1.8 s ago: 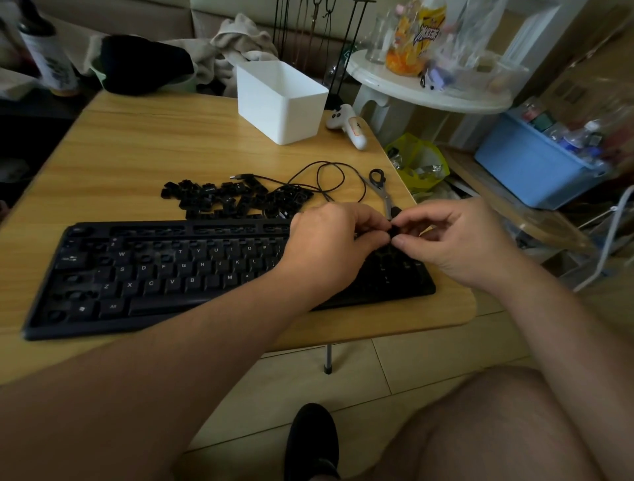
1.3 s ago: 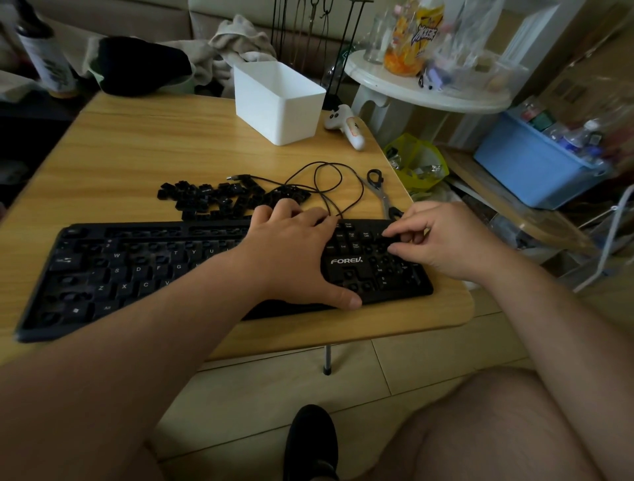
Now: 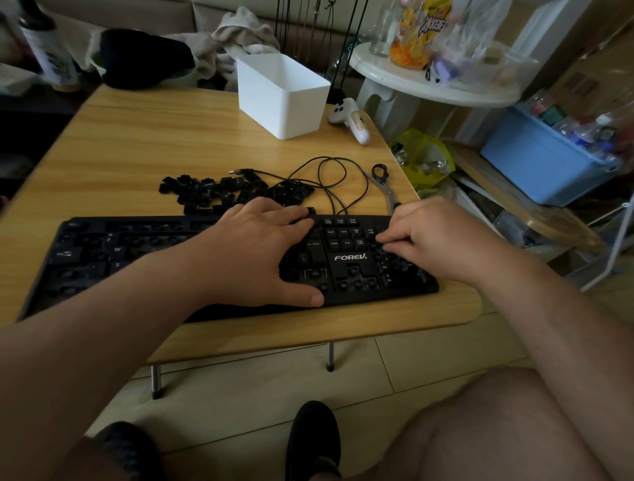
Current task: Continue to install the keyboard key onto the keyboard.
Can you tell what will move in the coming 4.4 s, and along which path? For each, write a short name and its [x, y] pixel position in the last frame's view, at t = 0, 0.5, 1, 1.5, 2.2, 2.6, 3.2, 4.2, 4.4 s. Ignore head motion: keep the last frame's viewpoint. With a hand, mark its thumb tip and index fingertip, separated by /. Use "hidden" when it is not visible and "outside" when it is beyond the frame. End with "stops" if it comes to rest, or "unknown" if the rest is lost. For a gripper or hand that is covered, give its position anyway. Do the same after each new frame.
black keycap: hidden hidden hidden hidden hidden hidden [319, 172] [329, 191] [327, 189]
left hand: [324, 297]/[315, 215] [325, 297]/[315, 215] [326, 298]/[315, 215] [325, 295]/[317, 218] [285, 191]/[295, 189] [286, 195]/[295, 193] [318, 185]/[312, 166] [342, 205]/[324, 186] [345, 201]/[321, 184]
right hand: [382, 244]/[371, 234] [387, 240]/[380, 235] [387, 240]/[376, 236] [392, 241]/[382, 240] [293, 205]/[303, 207] [303, 201]/[304, 202] [326, 175]/[317, 164] [337, 199]/[335, 185] [333, 193]/[332, 179]

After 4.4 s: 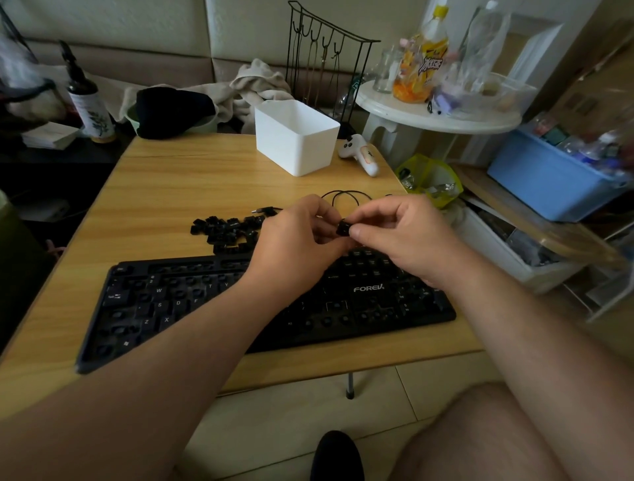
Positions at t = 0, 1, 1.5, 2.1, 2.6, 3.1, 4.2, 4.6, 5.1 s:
black keycap: [344, 228] [301, 229] [296, 264] [291, 267] [292, 266] hidden hidden hidden hidden
left hand: [361, 239]/[339, 223] [296, 229]/[295, 226] [269, 251]/[280, 248] [287, 263]/[283, 266] [290, 261]/[288, 264] [299, 254]/[292, 256] [306, 226]/[306, 216] [315, 225]/[306, 209] [311, 236]/[306, 208]
right hand: [350, 230]/[348, 219] [303, 237]/[298, 226] [296, 268]/[294, 261] [297, 268]/[296, 266] [305, 261]/[298, 268] [347, 232]/[344, 230] [315, 220]/[312, 217] [323, 216]/[314, 207] [317, 226]/[309, 220]

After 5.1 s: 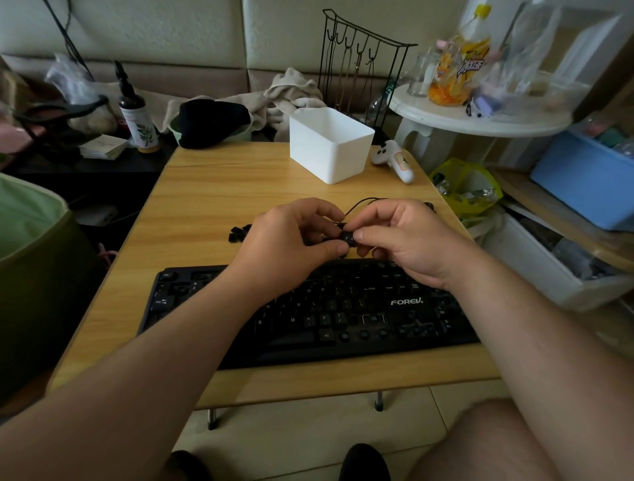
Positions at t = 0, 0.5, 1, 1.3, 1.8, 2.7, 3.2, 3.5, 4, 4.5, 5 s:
black keycap: [348, 238] [337, 235] [333, 255] [338, 251] [342, 241] [340, 275] [336, 276] [334, 273] hidden hidden hidden
left hand: [348, 248]/[343, 220] [336, 254]/[336, 216] [337, 271]/[323, 235] [341, 267]/[328, 224] [341, 252]/[330, 208] [308, 264]/[320, 255] [330, 271]/[328, 269] [329, 270]/[330, 269] [305, 250]/[309, 250] [317, 238]/[306, 228] [345, 255]/[341, 235]
right hand: [353, 237]/[346, 231] [340, 233]/[337, 229] [333, 266]/[325, 249] [338, 259]/[330, 244] [343, 244]/[342, 233] [340, 281]/[341, 276] [344, 276]/[343, 274] [341, 278]/[343, 274] [342, 261]/[352, 260] [329, 250]/[342, 252] [345, 239]/[342, 242]

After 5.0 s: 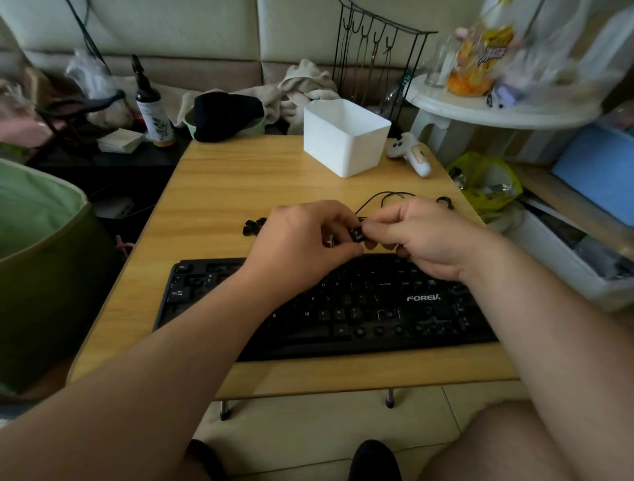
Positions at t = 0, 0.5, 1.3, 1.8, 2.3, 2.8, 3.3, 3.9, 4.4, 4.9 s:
black keycap: [357, 234] [357, 254] [320, 238] [300, 246] [299, 250] [350, 247] [492, 282] [452, 280] [450, 281] [446, 283]
left hand: [362, 248]/[358, 227] [356, 268]/[354, 249] [313, 241]/[311, 226] [298, 244]/[298, 235] [294, 253]/[295, 224] [344, 244]/[342, 220] [428, 308]/[435, 293] [435, 296]/[438, 275] [436, 296]/[447, 277] [441, 294]/[446, 284]
right hand: [361, 232]/[359, 235] [362, 251]/[357, 251] [318, 248]/[316, 233] [303, 251]/[294, 243] [302, 261]/[295, 247] [348, 261]/[344, 246] [491, 291]/[488, 280] [452, 288]/[443, 275] [447, 287]/[449, 282] [452, 283]/[445, 286]

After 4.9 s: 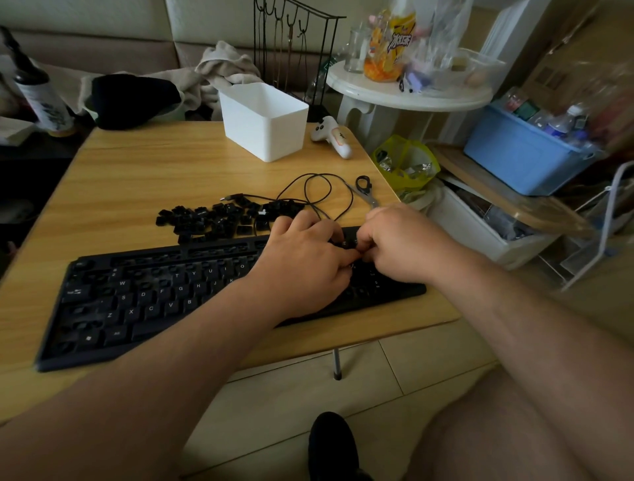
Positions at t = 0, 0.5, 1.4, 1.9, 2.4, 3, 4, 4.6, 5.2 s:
left hand: [351, 263]/[360, 254] [351, 262]/[358, 253] [338, 256]/[352, 249] [338, 256]/[354, 247] [341, 257]/[353, 253] stops
right hand: [366, 253]/[359, 256] [364, 257]/[362, 259] [354, 253]/[360, 247] [357, 254]/[354, 243] [358, 254]/[360, 247] [365, 248]/[365, 243] [365, 252]/[358, 241] [365, 254]/[362, 247] [364, 251]/[362, 249]

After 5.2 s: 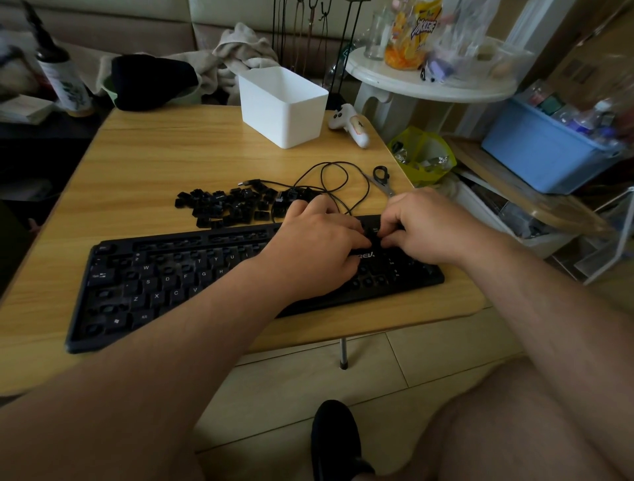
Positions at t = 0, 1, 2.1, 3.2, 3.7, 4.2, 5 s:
black keycap: hidden hidden hidden [273, 167] [278, 174] [189, 217] [76, 324]
left hand: [360, 250]/[374, 240] [346, 231]/[362, 226] [266, 207]/[262, 200] [264, 175]/[273, 163] [269, 181]/[276, 171] [183, 216]/[182, 220] [66, 324]/[68, 333]
right hand: [381, 241]/[379, 239] [369, 232]/[378, 231] [285, 198]/[273, 196] [276, 180]/[269, 152] [278, 183]/[264, 150] [185, 227]/[183, 210] [63, 329]/[77, 315]

